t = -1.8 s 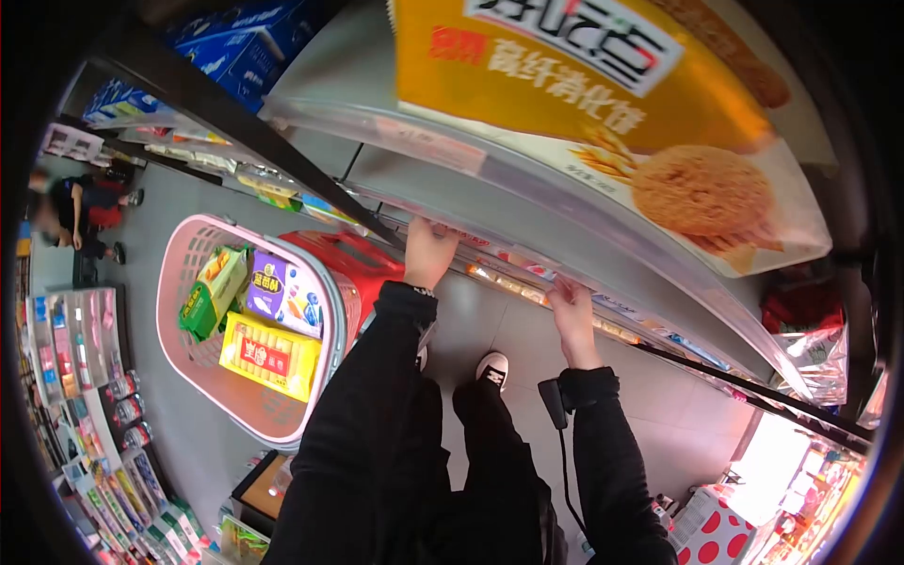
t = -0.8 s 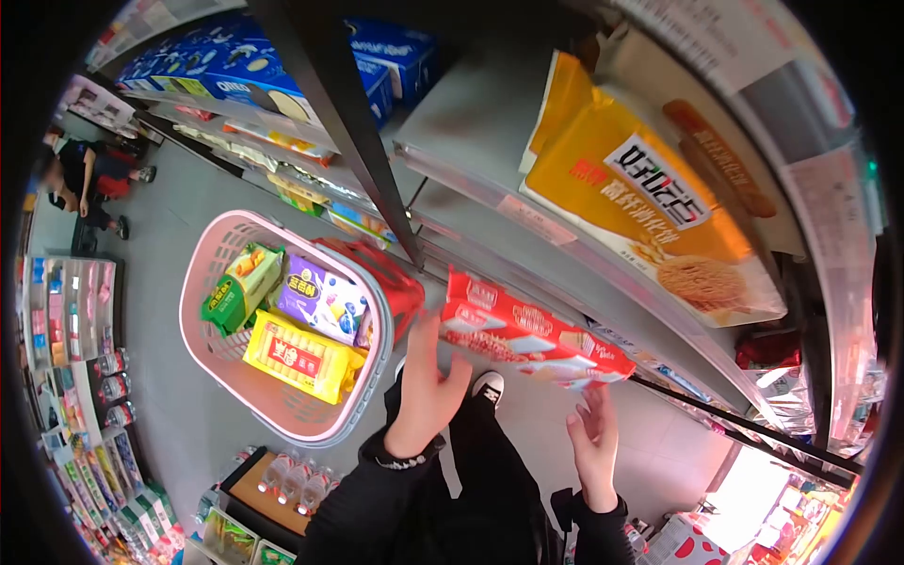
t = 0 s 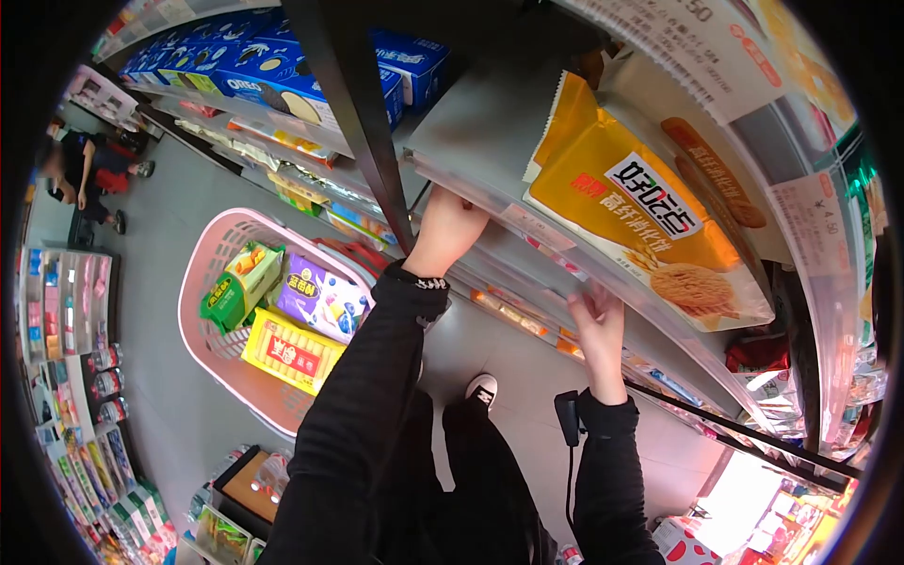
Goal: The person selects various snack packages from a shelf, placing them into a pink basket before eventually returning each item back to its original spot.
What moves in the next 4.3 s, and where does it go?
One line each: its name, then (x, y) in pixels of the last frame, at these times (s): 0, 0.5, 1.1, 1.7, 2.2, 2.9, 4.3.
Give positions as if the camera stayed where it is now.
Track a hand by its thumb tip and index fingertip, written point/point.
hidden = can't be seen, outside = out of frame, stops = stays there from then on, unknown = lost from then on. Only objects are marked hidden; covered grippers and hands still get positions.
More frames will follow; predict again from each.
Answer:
red strawberry wafer pack: (548, 254) (547, 195) stops
red strawberry wafer pack: hidden hidden hidden (540, 268) (498, 344) (535, 269) (561, 259)
left hand: (483, 197)/(483, 176) (485, 339)/(488, 314) (495, 248)/(487, 225) (492, 244)/(482, 229) (451, 358)/(442, 350) (458, 252)/(449, 209) (496, 408)/(505, 398)
right hand: (574, 297)/(590, 271) (529, 366)/(542, 333) (564, 287)/(573, 273) (566, 287)/(575, 273) (553, 388)/(560, 381) (595, 327)/(623, 316) (554, 432)/(567, 422)

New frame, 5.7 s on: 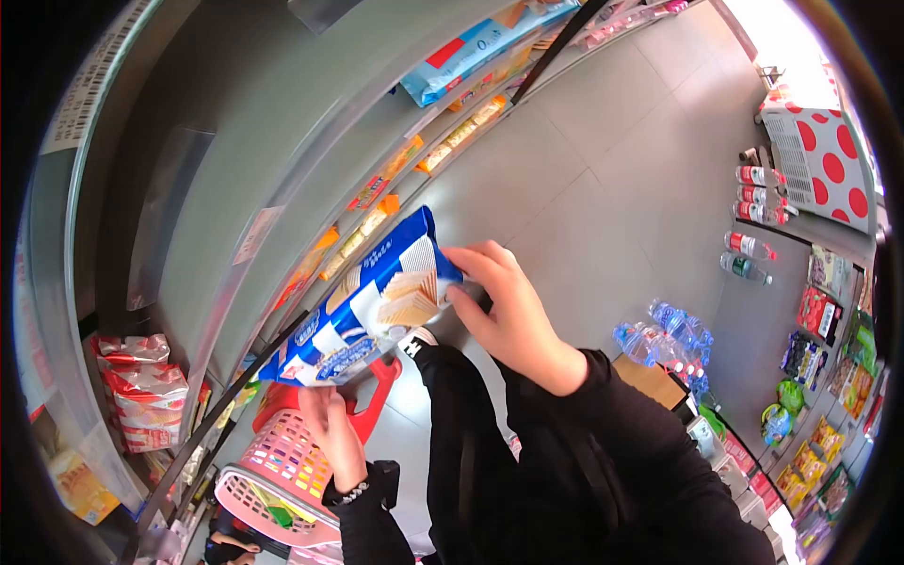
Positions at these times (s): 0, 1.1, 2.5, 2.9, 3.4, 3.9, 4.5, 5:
blue and white wafer pack: (364, 311) (125, 241) (171, 181) stops
blue and white wafer pack: hidden hidden (280, 159) (280, 154) (322, 187) (361, 311) (158, 179) (147, 173)
left hand: (334, 396)/(310, 368) (79, 354)/(71, 316) (263, 236)/(247, 226) (237, 207)/(236, 203) (256, 273)/(243, 261) (291, 479)/(270, 432) (108, 323)/(94, 307) (115, 316)/(87, 308)
right hand: (460, 291)/(450, 255) (143, 53)/(151, 18) (371, 115)/(377, 79) (371, 87)/(380, 54) (399, 146)/(404, 117) (506, 338)/(512, 282) (156, 87)/(165, 48) (191, 118)/(204, 60)

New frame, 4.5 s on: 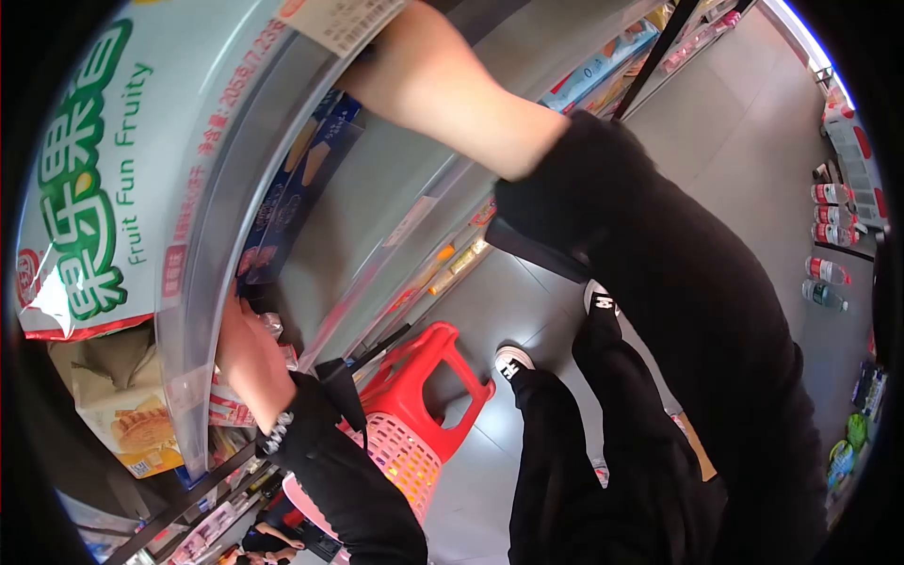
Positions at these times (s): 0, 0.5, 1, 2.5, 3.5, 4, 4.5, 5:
blue and white wafer pack: (290, 169) (283, 157) (300, 70) stops
blue and white wafer pack: hidden hidden hidden (472, 329) (314, 218) stops
light blue Garden wafer pack: (600, 66) (600, 66) (600, 66) (600, 66) (600, 66) (600, 66) (603, 59) (581, 75)
left hand: (225, 286)/(208, 270) (242, 276)/(204, 267) (411, 266)/(387, 244) (424, 438)/(385, 401) (298, 348)/(261, 325) (519, 327)/(516, 301) (543, 132)/(518, 114) (542, 93)/(538, 91)
right hand: (327, 70)/(330, 40) (368, 102)/(378, 56) (521, 142)/(511, 121) (601, 313)/(584, 265) (438, 175)/(401, 139) (618, 225)/(602, 189) (639, 59)/(639, 34) (607, 38)/(623, 14)

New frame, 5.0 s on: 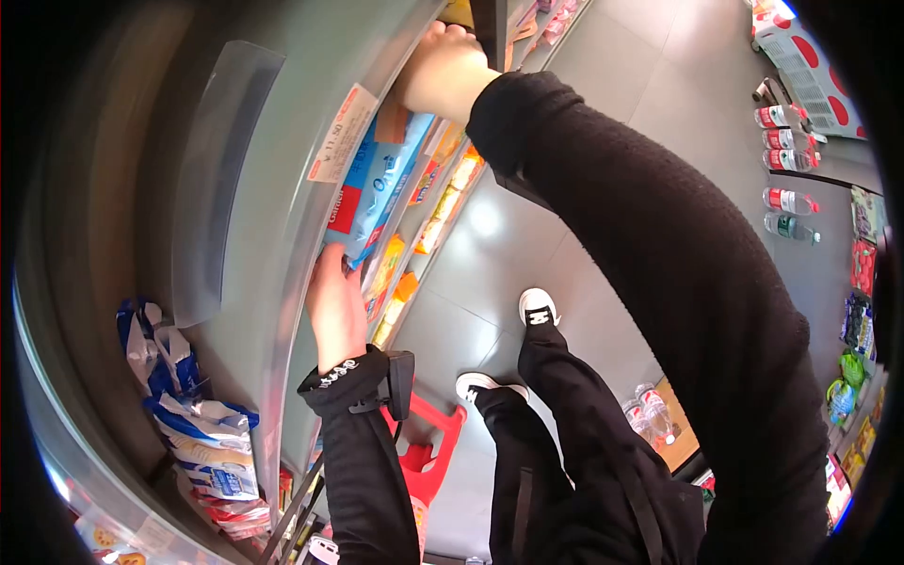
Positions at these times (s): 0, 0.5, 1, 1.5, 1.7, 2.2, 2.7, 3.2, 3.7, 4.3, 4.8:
light blue Garden wafer pack: (379, 177) (359, 244) (430, 331) (216, 298) (181, 259) (192, 242) (188, 256) (206, 259) stops
left hand: (333, 243)/(334, 232) (326, 327)/(307, 303) (434, 461)/(375, 424) (294, 476)/(194, 447) (246, 442)/(153, 399) (251, 417)/(170, 367) (264, 416)/(182, 380) (421, 489)/(410, 473) outside/(416, 559) outside outside
right hand: (405, 92)/(424, 38) (379, 127)/(390, 100) (505, 278)/(519, 242) (382, 80)/outside (198, 42)/outside (262, 39)/outside (299, 55)/outside (479, 476)/(461, 459) outside outside outside

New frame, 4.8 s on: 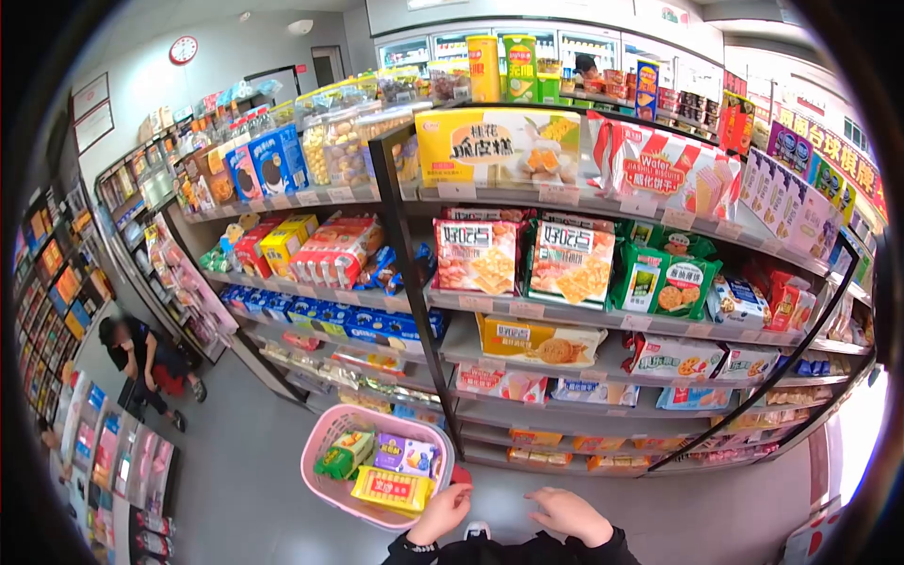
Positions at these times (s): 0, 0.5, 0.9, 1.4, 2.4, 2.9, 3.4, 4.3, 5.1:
yellow egg roll pack: (391, 489) (391, 489) (391, 489) (391, 489) (393, 487) (391, 487) (379, 473) (520, 508) (556, 499)
left hand: (468, 500)/(470, 488) (483, 536)/(486, 526) (462, 544)/(463, 532) (369, 512)/(372, 504) (371, 487)/(364, 479) (369, 486)/(366, 481) (353, 484)/(354, 469) (491, 519)/(483, 494) (534, 509)/(524, 491)
right hand: (531, 517)/(529, 499) (581, 552)/(580, 538) (554, 556)/(553, 542) (433, 537)/(434, 523) (409, 494)/(427, 490) (406, 490)/(424, 488) (397, 487)/(417, 472) (558, 513)/(568, 506) (591, 497)/(597, 489)

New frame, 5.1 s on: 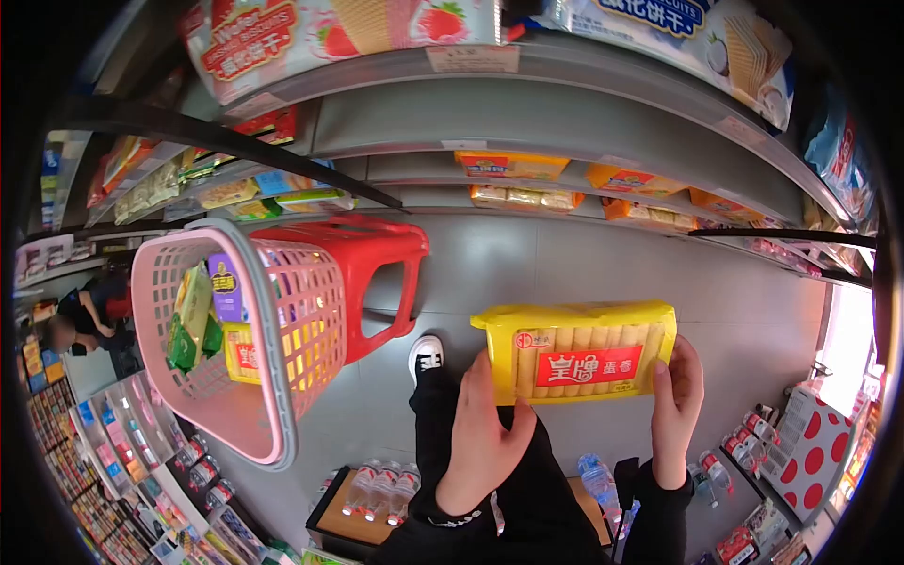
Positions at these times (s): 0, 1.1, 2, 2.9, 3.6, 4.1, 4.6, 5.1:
yellow egg roll pack: (579, 356) (611, 138) hidden (426, 95) stops
yellow egg roll pack: (243, 355) (243, 355) (243, 355) (243, 355) (243, 355) (262, 353) (242, 361) (243, 360)
left hand: (523, 402)/(492, 353) (548, 124)/(548, 115) (332, 104)/(328, 88) (388, 425)/(397, 399) (227, 372)/(223, 358) (249, 350)/(252, 350) (236, 345)/(242, 350) (236, 353)/(241, 358)
right hand: (661, 364)/(674, 337) (694, 143)/(703, 128) (492, 71)/(491, 62) (467, 469)/(454, 446) (220, 402)/(220, 366) (277, 351)/(319, 326) (241, 370)/(273, 332) (259, 378)/(264, 335)

